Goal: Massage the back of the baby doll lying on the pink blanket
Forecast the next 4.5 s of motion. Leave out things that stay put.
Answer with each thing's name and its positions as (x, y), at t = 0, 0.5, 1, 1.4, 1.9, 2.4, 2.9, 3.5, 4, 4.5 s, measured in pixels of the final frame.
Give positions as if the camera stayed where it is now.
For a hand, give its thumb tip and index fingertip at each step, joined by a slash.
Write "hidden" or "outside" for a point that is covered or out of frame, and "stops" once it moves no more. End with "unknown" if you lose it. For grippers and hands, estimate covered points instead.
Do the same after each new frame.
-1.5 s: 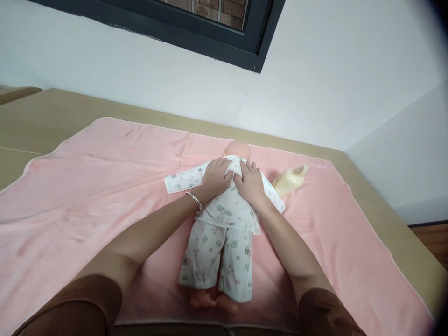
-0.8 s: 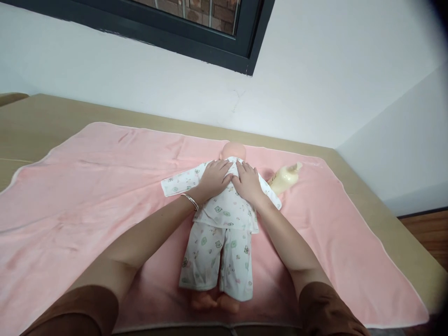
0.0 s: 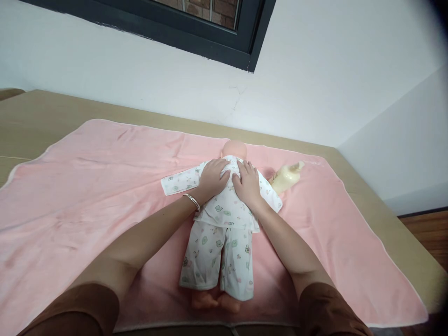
left hand: (228, 171)/(231, 164) (227, 170)/(229, 163) (225, 167)/(227, 162) (223, 166)/(227, 159) (227, 167)/(226, 162) (226, 166)/(219, 166) (243, 171)/(245, 157) (276, 158)/(287, 170) (272, 159)/(283, 170) (243, 169)/(260, 175)
right hand: (236, 174)/(237, 162) (236, 174)/(237, 162) (236, 176)/(240, 159) (230, 179)/(231, 162) (229, 179)/(232, 163) (227, 183)/(226, 166) (251, 169)/(251, 148) (316, 180)/(311, 161) (301, 171)/(289, 172) (296, 166)/(287, 167)

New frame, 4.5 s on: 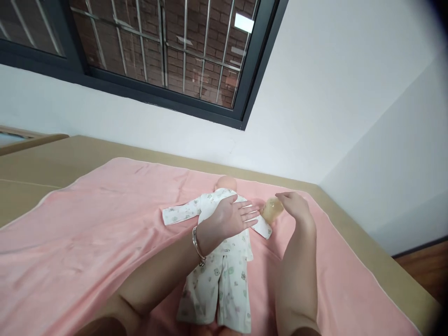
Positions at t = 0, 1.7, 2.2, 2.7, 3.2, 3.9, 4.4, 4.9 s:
baby doll in white patterned pajamas: (221, 246) (221, 246) (221, 246) (221, 246) (220, 254) stops
right hand: (280, 197)/(274, 198) (220, 270)/(221, 211) (213, 270)/(214, 217) (190, 303)/(206, 236) (221, 211)/(216, 206) (224, 210)/(226, 197) (224, 212)/(221, 200) (230, 204)/(235, 200)

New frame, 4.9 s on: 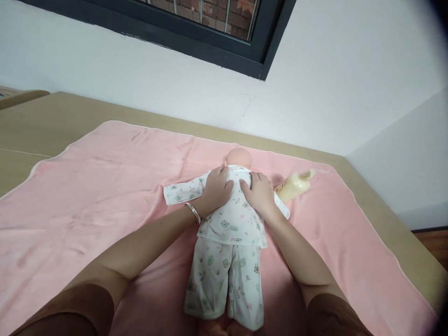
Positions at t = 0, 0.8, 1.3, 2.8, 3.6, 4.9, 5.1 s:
left hand: (229, 181)/(230, 170) (233, 181)/(234, 178) (233, 180)/(236, 177) (234, 179)/(234, 173) (234, 180)/(234, 172) stops

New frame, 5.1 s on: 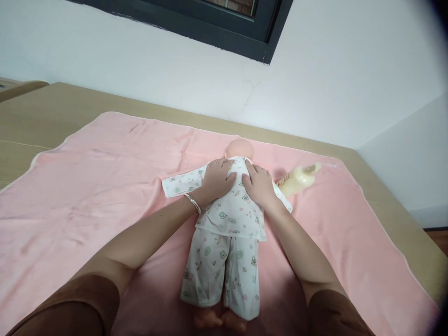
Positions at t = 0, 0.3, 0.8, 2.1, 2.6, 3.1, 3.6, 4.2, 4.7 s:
right hand: (245, 174)/(246, 160) (246, 177)/(246, 170) (245, 174)/(246, 163) (245, 174)/(247, 162) (245, 173)/(247, 161) (242, 176)/(246, 166) (243, 176)/(245, 167) (245, 177)/(245, 167) (244, 175)/(246, 163)

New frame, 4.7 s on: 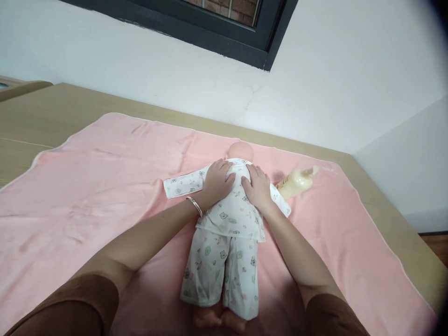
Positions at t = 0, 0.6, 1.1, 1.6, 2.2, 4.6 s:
left hand: (232, 173)/(234, 165) (225, 169)/(233, 164) (228, 169)/(233, 164) (249, 172)/(256, 157) (291, 159)/(308, 167) (251, 159)/(257, 152)
right hand: (244, 177)/(246, 166) (233, 185)/(232, 170) (234, 185)/(233, 168) (246, 178)/(242, 158) (318, 180)/(302, 176) unknown

